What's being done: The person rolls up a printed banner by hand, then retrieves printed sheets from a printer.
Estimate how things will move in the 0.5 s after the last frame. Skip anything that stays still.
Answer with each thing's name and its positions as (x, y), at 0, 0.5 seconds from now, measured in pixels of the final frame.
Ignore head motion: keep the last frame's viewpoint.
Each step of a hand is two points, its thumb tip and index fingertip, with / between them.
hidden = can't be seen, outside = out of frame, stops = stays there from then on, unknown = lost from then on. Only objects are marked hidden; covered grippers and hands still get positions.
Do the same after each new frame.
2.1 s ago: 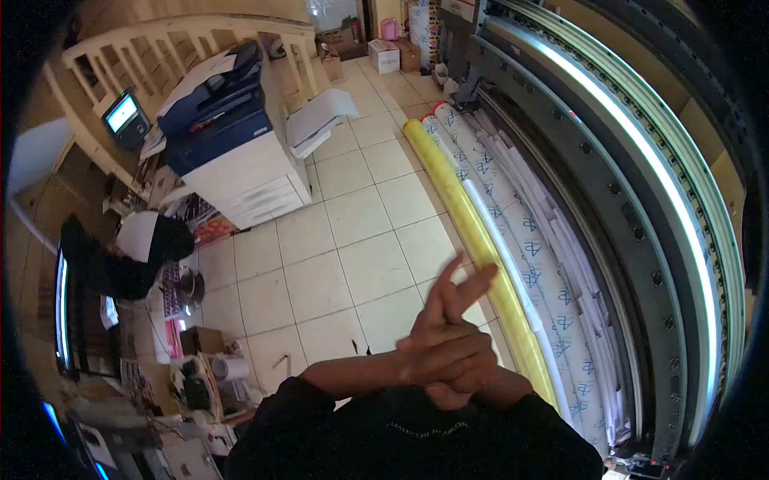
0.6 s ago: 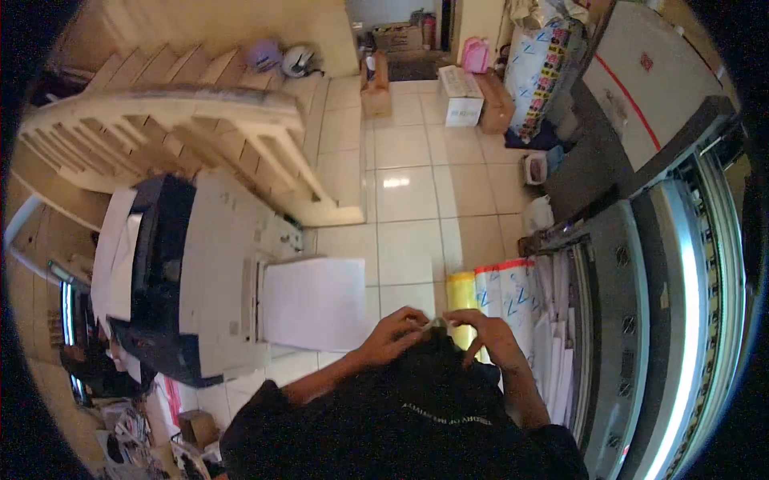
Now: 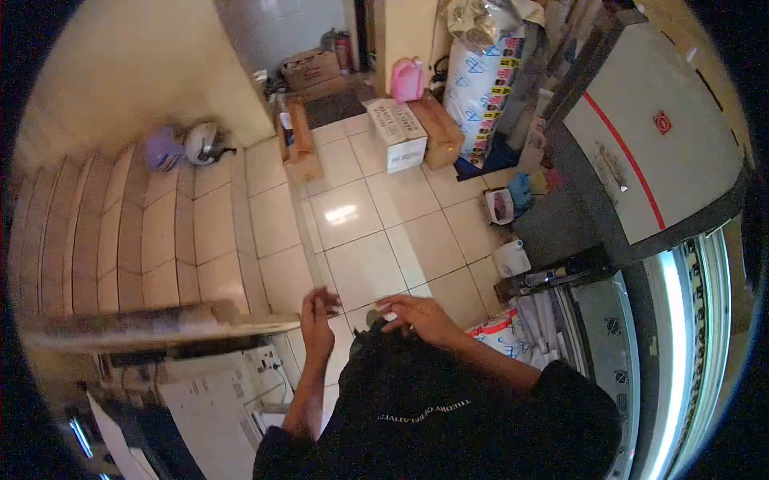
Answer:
left hand: (316, 298)/(328, 292) (343, 150)/(350, 161)
right hand: (395, 308)/(380, 304) (397, 135)/(390, 141)

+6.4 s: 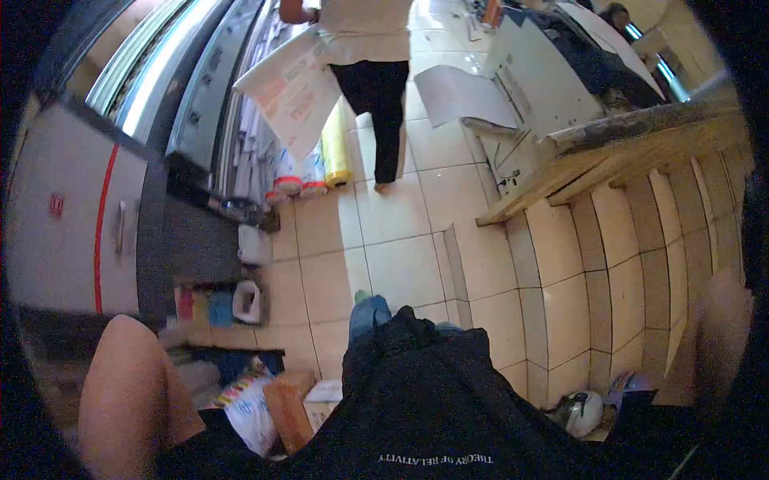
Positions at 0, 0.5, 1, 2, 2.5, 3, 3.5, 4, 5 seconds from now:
printed promo flyer sheet: (466, 96) (466, 96) (466, 96) (466, 93) (469, 85) (475, 51) (465, 21) (459, 15) (458, 17)

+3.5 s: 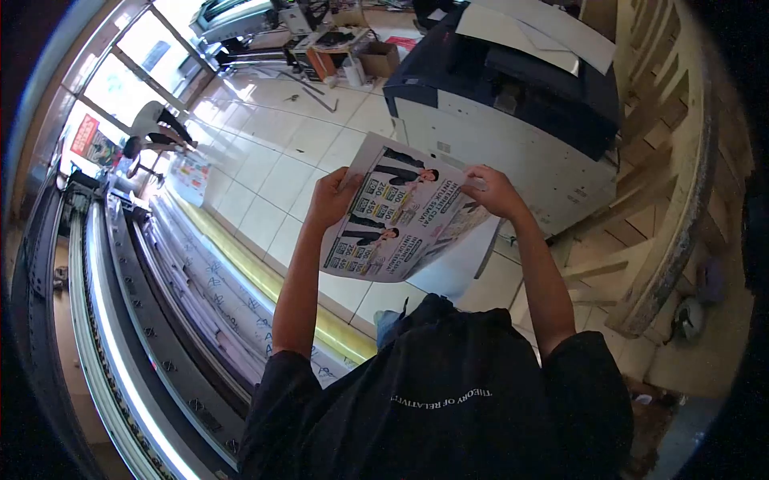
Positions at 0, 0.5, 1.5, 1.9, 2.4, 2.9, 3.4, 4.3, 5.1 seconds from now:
printed promo flyer sheet: (408, 212) (389, 206) (388, 206) (356, 228) (338, 252) (317, 259) (288, 259) (308, 236) (243, 215)
left hand: (361, 178)/(363, 180) (295, 194)/(303, 195) (290, 233)/(299, 230) (263, 274)/(271, 266) (275, 281)/(283, 280) (273, 268)/(273, 263) (257, 278)/(258, 272) (253, 235)/(270, 230) (193, 244)/(192, 230)
right hand: (465, 189)/(468, 179) (483, 173)/(481, 169) (467, 154)/(462, 147) (461, 155)/(450, 150) (425, 250)/(424, 249) (375, 263)/(365, 281) (313, 228)/(319, 219) (328, 215)/(330, 197) (298, 219)/(301, 206)

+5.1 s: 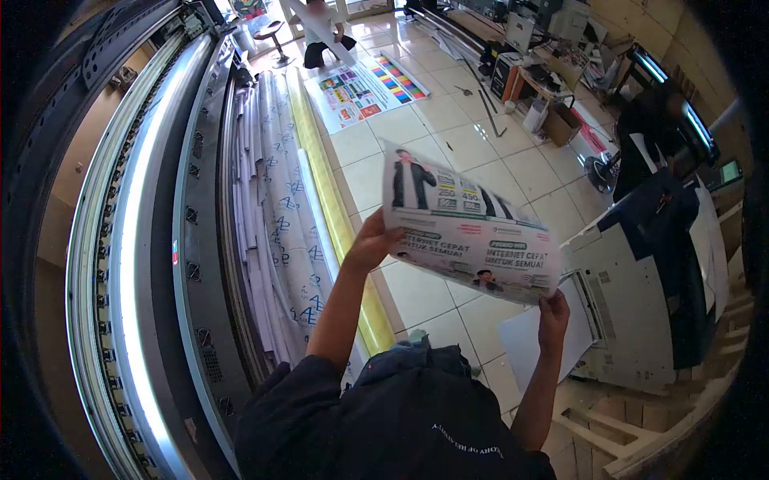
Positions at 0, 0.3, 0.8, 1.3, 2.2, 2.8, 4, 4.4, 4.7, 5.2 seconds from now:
printed promo flyer sheet: (471, 234) (450, 260) (450, 272) (454, 281) (460, 263) (451, 253) (497, 276) (514, 274) (523, 264) (522, 274)
left hand: (405, 230)/(407, 204) (395, 268)/(393, 245) (395, 270)/(392, 246) (379, 259)/(387, 231) (381, 202)/(388, 181) (403, 193)/(406, 179) (438, 259)/(443, 235) (447, 252)/(450, 234) (442, 244)/(446, 234) (436, 248)/(439, 240)
right hand: (537, 298)/(541, 284) (502, 322)/(502, 315) (503, 334)/(505, 327) (516, 329)/(524, 319) (524, 334)/(532, 325) (505, 336)/(507, 323) (549, 305)/(565, 294) (552, 315)/(562, 309) (558, 318)/(567, 312) (569, 323)/(577, 307)

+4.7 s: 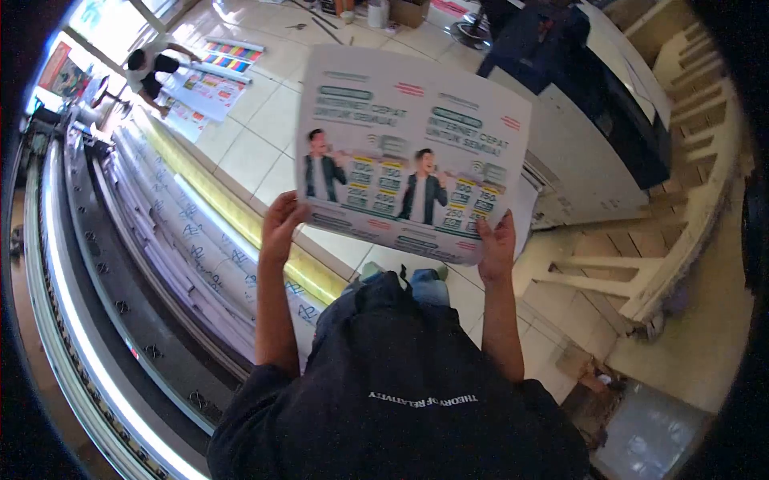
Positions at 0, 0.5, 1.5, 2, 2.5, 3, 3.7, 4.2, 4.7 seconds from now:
printed promo flyer sheet: (402, 180) (404, 196) (399, 199) (400, 209) (399, 221) (401, 225) (406, 231) (403, 243) (396, 210)
left hand: (302, 208)/(303, 194) (295, 219)/(296, 207) (288, 219)/(288, 207) (285, 220)/(285, 208) (284, 220)/(285, 208) (286, 223)/(287, 211) (290, 225)/(293, 214) (277, 240)/(295, 208) (256, 218)/(272, 179)
right hand: (479, 220)/(488, 206) (492, 227)/(495, 201) (495, 235)/(505, 202) (500, 238)/(509, 204) (499, 239)/(508, 206) (499, 239)/(507, 206) (502, 241)/(509, 206) stops

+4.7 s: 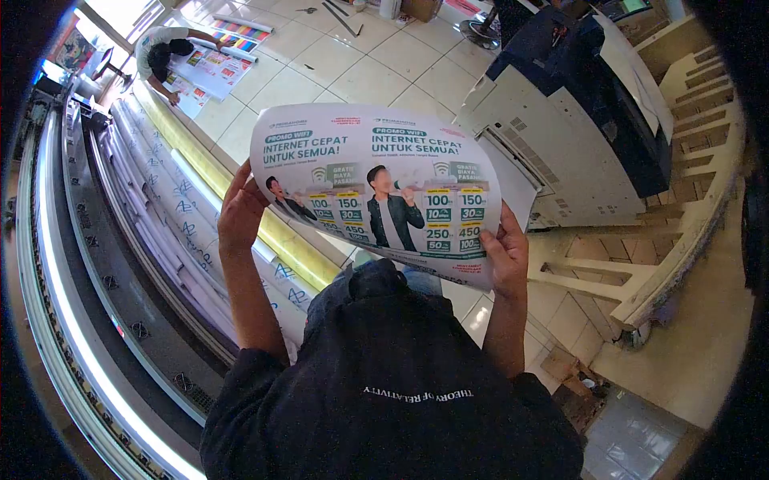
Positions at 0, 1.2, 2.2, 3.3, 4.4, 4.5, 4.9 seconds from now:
printed promo flyer sheet: (375, 192) (382, 212) (414, 241) (462, 200) (489, 205) stops
left hand: (241, 193)/(260, 156) (275, 210)/(277, 184) (340, 247)/(342, 222) (456, 255)/(478, 233) (470, 285)/(471, 273) stops
right hand: (483, 234)/(489, 194) (472, 245)/(486, 210) (439, 254)/(444, 227) (476, 241)/(481, 218) (527, 219)/(530, 219) (531, 222)/(540, 224) (509, 252)/(514, 262)

